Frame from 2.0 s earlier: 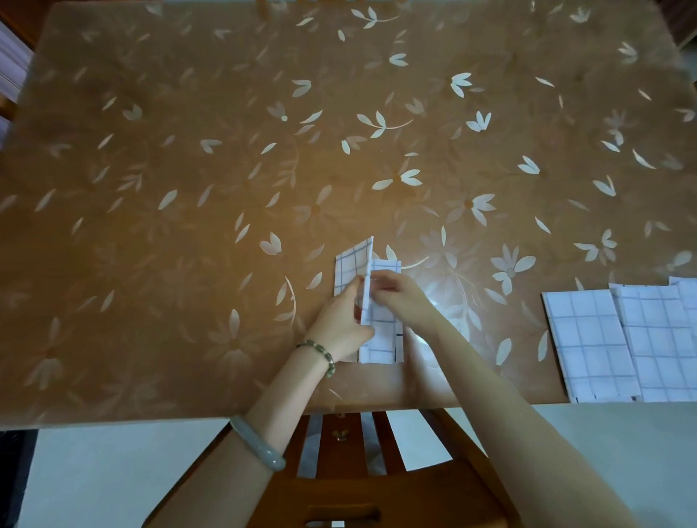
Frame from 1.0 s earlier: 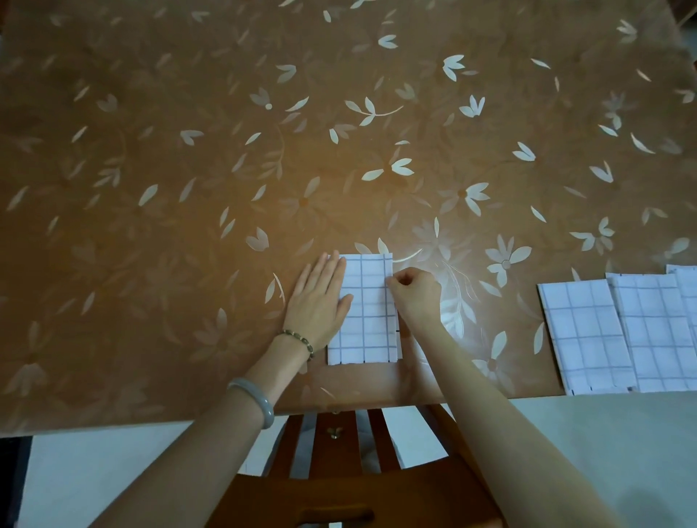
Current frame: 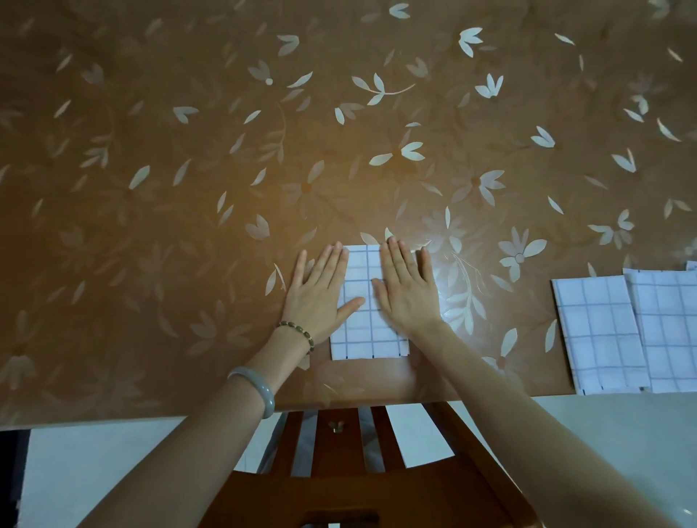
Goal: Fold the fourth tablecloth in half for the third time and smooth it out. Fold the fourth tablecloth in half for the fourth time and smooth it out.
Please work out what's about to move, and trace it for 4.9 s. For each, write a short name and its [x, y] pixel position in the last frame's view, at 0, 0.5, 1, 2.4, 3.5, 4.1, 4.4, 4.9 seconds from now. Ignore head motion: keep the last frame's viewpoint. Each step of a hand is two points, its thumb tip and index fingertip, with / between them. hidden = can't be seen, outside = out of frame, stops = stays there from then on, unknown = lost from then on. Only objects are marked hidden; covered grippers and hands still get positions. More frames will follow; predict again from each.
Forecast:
white blue-checked folded tablecloth: [368, 302] [367, 301] [368, 301] [367, 301] [367, 302] [371, 300] [386, 301] [405, 357]
left hand: [360, 293]/[341, 249] [342, 356]/[334, 305] [373, 297]/[360, 248] [355, 335]/[344, 250] [354, 333]/[345, 250] [366, 295]/[364, 290] [376, 303]/[380, 282] [392, 292]/[390, 284]
right hand: [380, 278]/[388, 250] [379, 278]/[391, 247] [379, 278]/[391, 247] [344, 294]/[357, 260] [386, 305]/[398, 267] [401, 328]/[401, 296] [395, 325]/[409, 296] [415, 415]/[420, 374]

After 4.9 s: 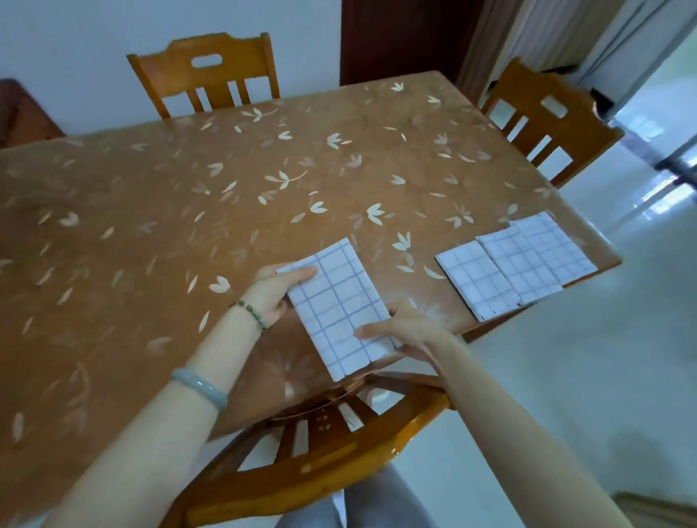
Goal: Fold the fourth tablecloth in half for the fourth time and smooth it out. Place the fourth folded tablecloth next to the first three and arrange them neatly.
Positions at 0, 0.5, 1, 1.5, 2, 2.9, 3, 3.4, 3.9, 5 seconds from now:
white blue-checked folded tablecloth: [339, 308] [489, 315] [646, 313] [642, 264] [602, 220] [594, 233] stops
white blue-checked folded tablecloth: [477, 280] [477, 280] [477, 280] [477, 280] [477, 280] [477, 280] [477, 280] [482, 279] [468, 290] [459, 286]
white blue-checked folded tablecloth: [517, 265] [517, 265] [517, 265] [517, 265] [517, 265] [517, 265] [517, 265] [523, 266] [519, 266] [493, 277]
left hand: [316, 269]/[315, 267] [448, 273]/[449, 266] [598, 269]/[604, 263] [608, 230]/[606, 223] [576, 193]/[582, 188] [558, 199]/[545, 192] [548, 199]/[534, 196] [534, 252]/[498, 253] [496, 289]/[470, 280] [531, 285]/[506, 271]
right hand: [354, 337]/[355, 321] [521, 353]/[520, 336] [685, 351]/[681, 339] [673, 293]/[662, 289] [629, 243]/[629, 250] [627, 238]/[633, 239] [629, 227]/[629, 220] [565, 263]/[544, 242] [547, 278]/[518, 253] [564, 250]/[547, 246]

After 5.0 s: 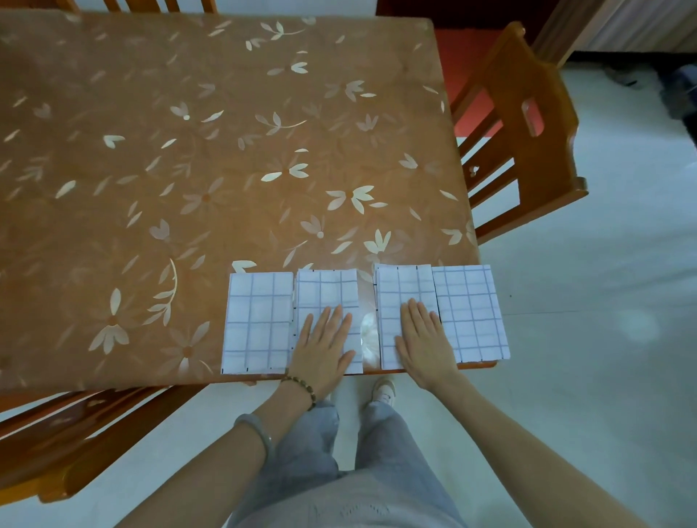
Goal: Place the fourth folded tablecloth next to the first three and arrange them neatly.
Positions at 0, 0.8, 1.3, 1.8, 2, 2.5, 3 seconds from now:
left hand: [349, 350]/[341, 320] [381, 349]/[373, 320] [379, 347]/[368, 324] [372, 333]/[357, 302] [341, 324]/[319, 299] [331, 320]/[310, 292] [295, 327]/[273, 304]
right hand: [399, 326]/[409, 307] [464, 330]/[482, 308] [445, 330]/[468, 304] [441, 325]/[453, 308] [434, 324]/[444, 306] [438, 321]/[450, 304] [442, 327]/[456, 304]

